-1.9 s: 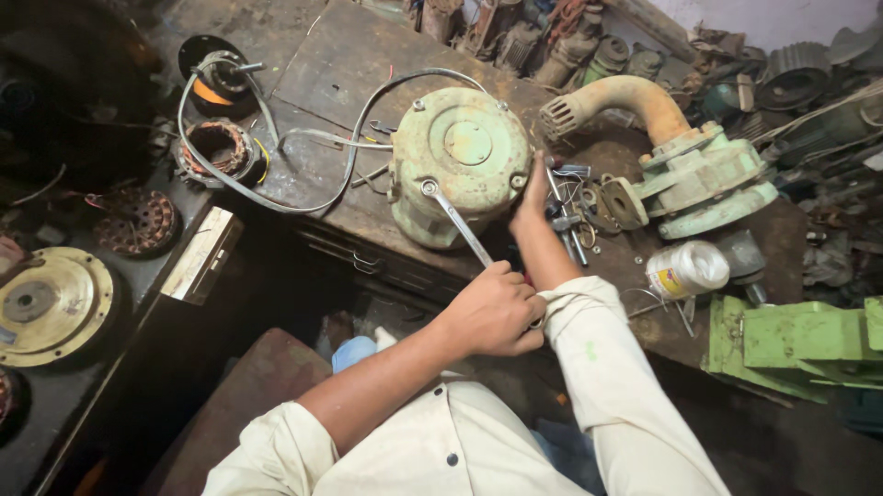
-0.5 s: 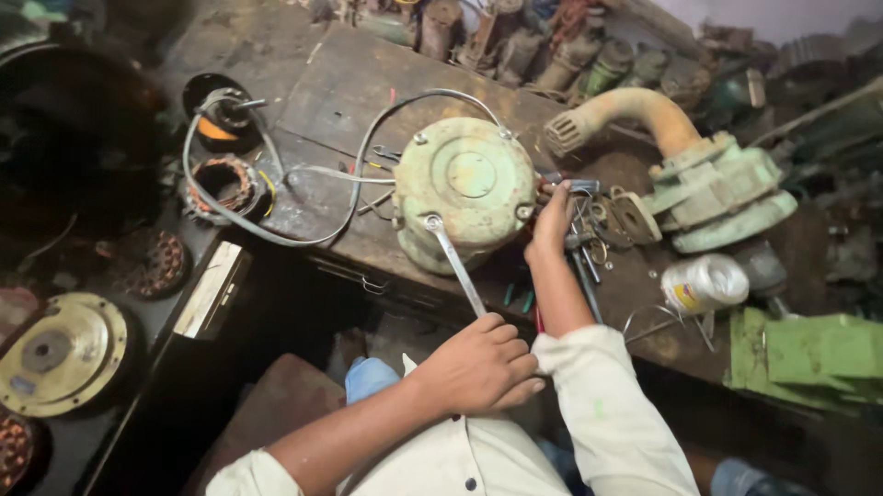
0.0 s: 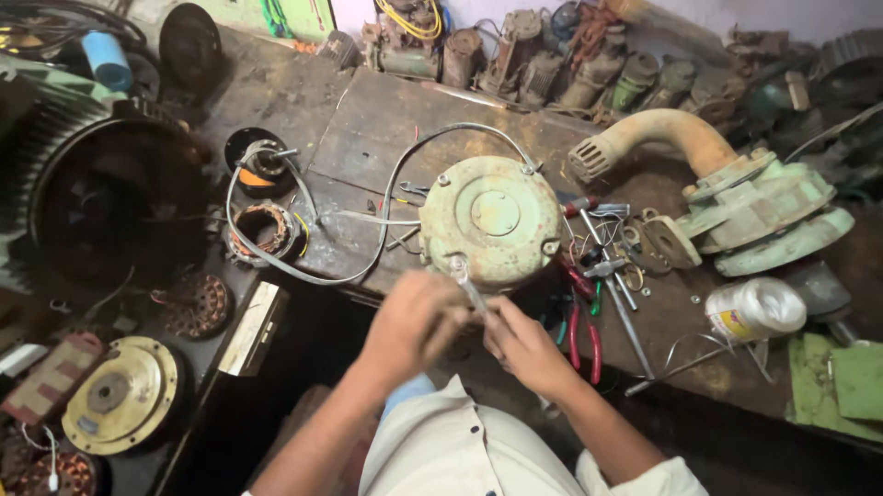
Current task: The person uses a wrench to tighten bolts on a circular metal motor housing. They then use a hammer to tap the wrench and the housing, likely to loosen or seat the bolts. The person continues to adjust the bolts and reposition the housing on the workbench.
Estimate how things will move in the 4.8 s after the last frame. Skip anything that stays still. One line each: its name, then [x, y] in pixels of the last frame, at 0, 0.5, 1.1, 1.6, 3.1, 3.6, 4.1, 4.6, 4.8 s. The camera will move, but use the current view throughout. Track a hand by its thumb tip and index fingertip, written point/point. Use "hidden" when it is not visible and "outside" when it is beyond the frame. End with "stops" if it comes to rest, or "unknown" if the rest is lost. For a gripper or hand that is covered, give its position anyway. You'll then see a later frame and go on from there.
silver ring wrench: [486, 311] [575, 240] [546, 245] [559, 299] [540, 359] [546, 355] [544, 350] [539, 333] [541, 311]
left hand: [463, 315]/[461, 295] [419, 162]/[412, 147] [418, 154]/[414, 125] [417, 160]/[416, 144] [420, 148]/[420, 106] [420, 151]/[418, 118] [420, 151]/[425, 114] [423, 154]/[423, 145] [423, 154]/[423, 147]
right hand: [485, 316]/[474, 319] [557, 250]/[567, 239] [536, 264]/[531, 260] [551, 267]/[542, 283] [545, 331]/[528, 332] [547, 333]/[532, 334] [539, 332]/[525, 334] [531, 322]/[520, 323] [545, 313]/[534, 310]

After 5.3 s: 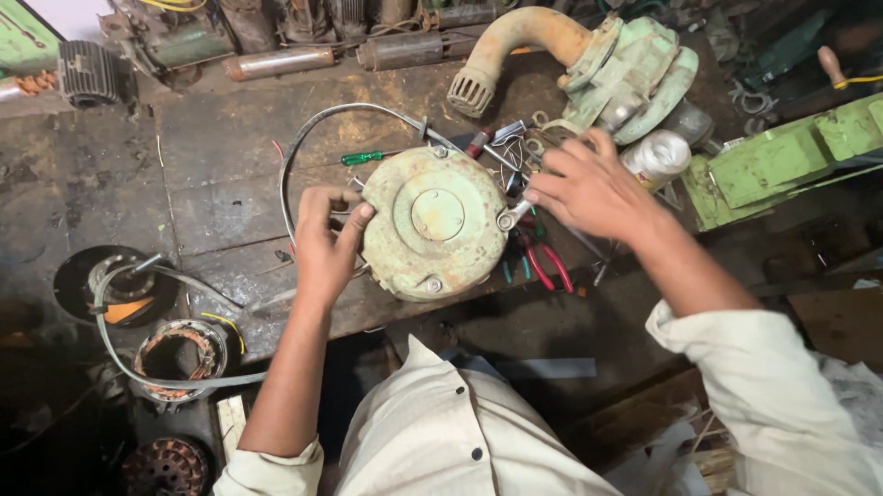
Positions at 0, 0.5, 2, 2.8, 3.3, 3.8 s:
silver ring wrench: [563, 171] [536, 307] [583, 205] [590, 244] [620, 208] [552, 195]
left hand: [370, 210]/[357, 201] [366, 206]/[361, 199] [490, 290]/[496, 254] [478, 297]/[485, 255] [414, 273]/[403, 247] [392, 269]/[380, 253]
right hand: [533, 201]/[541, 193] [525, 255]/[523, 273] [582, 215]/[604, 204] [612, 254]/[625, 260] [604, 222]/[599, 228] [539, 204]/[558, 198]

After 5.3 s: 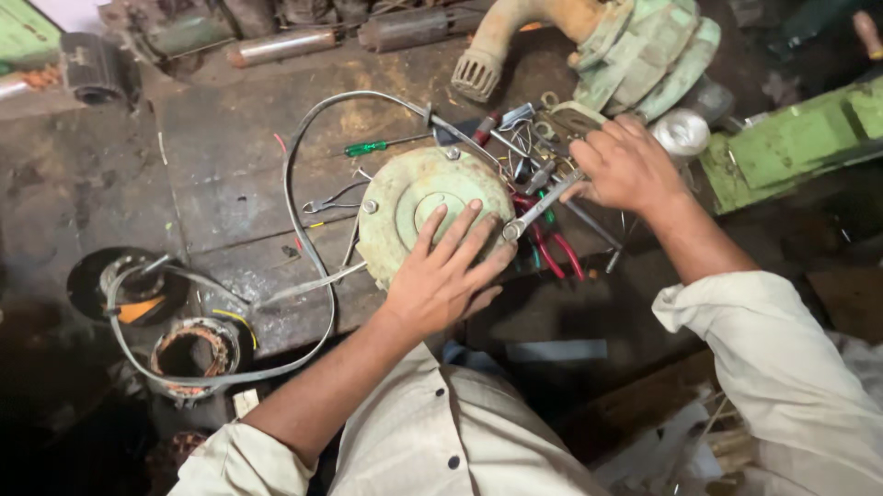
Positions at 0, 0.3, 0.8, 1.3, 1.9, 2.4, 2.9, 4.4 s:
silver ring wrench: [566, 186] [574, 205] [555, 199] [570, 156] [624, 127] [427, 307] [373, 275] [364, 248]
round pale green motor housing: [436, 220] [438, 226] [445, 222] [448, 217] [507, 200] [508, 208] [484, 211] [495, 207]
left hand: [496, 289]/[509, 242] [492, 304]/[511, 253] [394, 123]/[409, 112] [351, 155]/[357, 130] [451, 208]/[442, 179] [430, 307]/[415, 315] [368, 278]/[362, 275] [372, 216]/[360, 243]
right hand: [559, 190]/[585, 151] [570, 210]/[586, 178] [572, 208]/[550, 219] [564, 158]/[541, 175] [613, 149]/[597, 152] [532, 194]/[520, 195] [500, 188]/[495, 180] [494, 196]/[494, 174]

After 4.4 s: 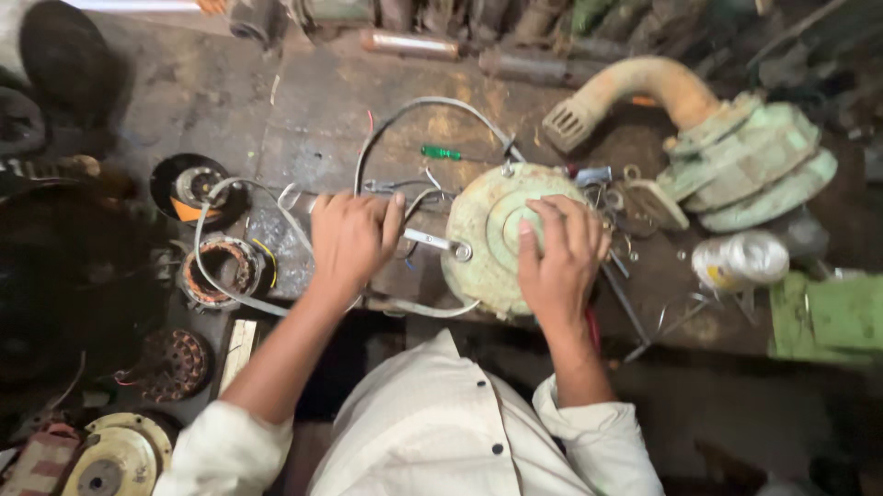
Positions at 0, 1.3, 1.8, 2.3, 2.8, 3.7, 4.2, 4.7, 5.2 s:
silver ring wrench: [386, 227] [407, 237] [375, 297] [464, 335] [493, 347] [478, 335] [475, 338] [417, 325] [419, 321]
round pale green motor housing: [521, 238] [544, 229] [549, 230] [546, 230] [546, 233] [543, 229] [536, 222] [528, 220] [518, 224]
metal-handled hammer: [624, 300] [624, 300] [624, 300] [624, 300] [624, 300] [624, 300] [624, 300] [624, 300] [624, 276]
left hand: [405, 202]/[385, 222] [431, 214]/[404, 230] [399, 280]/[398, 243] [475, 341]/[481, 278] [500, 335]/[496, 279] [483, 391]/[470, 344] [479, 366]/[462, 392] [413, 353]/[397, 360] [375, 344]/[361, 350]
right hand: [523, 226]/[531, 205] [537, 238]/[539, 224] [537, 242]/[541, 227] [535, 245]/[537, 231] [534, 249]/[535, 234] [531, 247]/[534, 229] [469, 216]/[470, 201] [465, 223]/[464, 213] [625, 234]/[628, 221]

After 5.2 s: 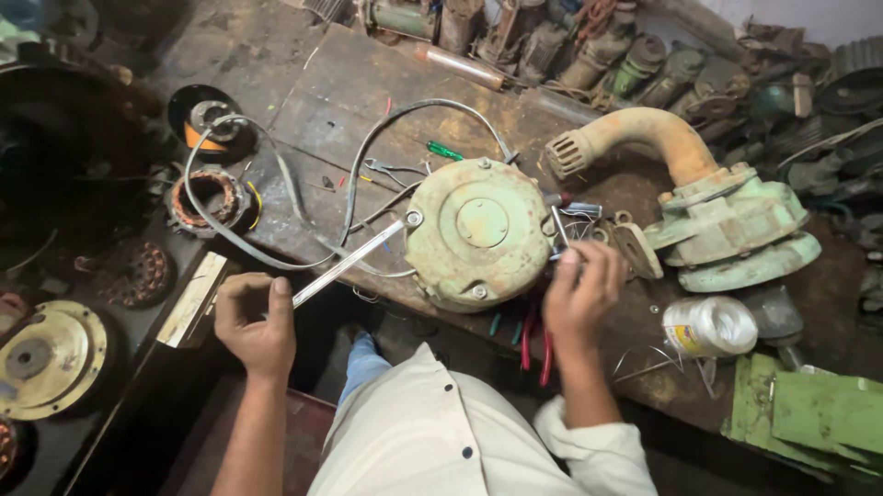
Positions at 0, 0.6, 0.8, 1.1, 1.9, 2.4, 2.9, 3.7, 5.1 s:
silver ring wrench: [338, 269] [331, 271] [313, 275] [300, 276] [316, 266] [307, 274] [287, 279] [291, 241] [305, 175]
metal-handled hammer: [583, 311] [583, 301] [617, 290] [488, 306] [434, 222] [417, 234] [409, 262] [354, 238] [383, 201]
left hand: [287, 272]/[273, 275] [313, 291]/[298, 274] [250, 271]/[255, 254] [242, 266]/[246, 250] [298, 276]/[283, 293] [276, 271]/[275, 270] [207, 271]/[179, 239] [202, 228]/[176, 192] [209, 144]/[199, 121]
right hand: [561, 254]/[568, 244] [578, 306]/[592, 298] [604, 293]/[625, 284] [521, 290]/[504, 275] [454, 217]/[433, 179] [454, 253]/[421, 220] [420, 258]/[363, 270] [380, 237]/[311, 266] [417, 204]/[362, 191]

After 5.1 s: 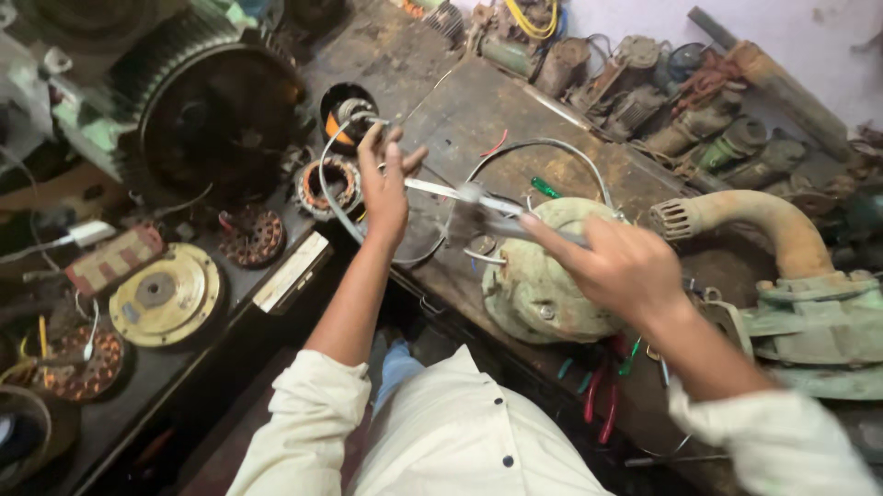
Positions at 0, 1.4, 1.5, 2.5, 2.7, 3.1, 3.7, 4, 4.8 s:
silver ring wrench: [453, 194] [472, 229] [470, 230] [452, 220] [453, 222] [417, 227] [410, 232] [408, 230] [417, 223]
metal-handled hammer: [545, 236] [638, 351] [638, 351] [638, 351] [638, 388] [676, 362] [489, 250] [469, 310] [471, 346]
left hand: [389, 150]/[381, 128] [410, 248]/[457, 219] [412, 249]/[456, 222] [425, 221]/[417, 217] [417, 213]/[416, 207] [341, 187]/[355, 174] [322, 178]/[329, 155] [324, 175]/[327, 150] [335, 162]/[325, 129]
right hand: [575, 246]/[537, 224] [646, 379]/[680, 363] [645, 369]/[677, 352] [654, 350]/[670, 345] [636, 383]/[655, 387] [663, 370]/[683, 372] [489, 256]/[426, 259] [478, 279]/[434, 322] [472, 279]/[418, 336]

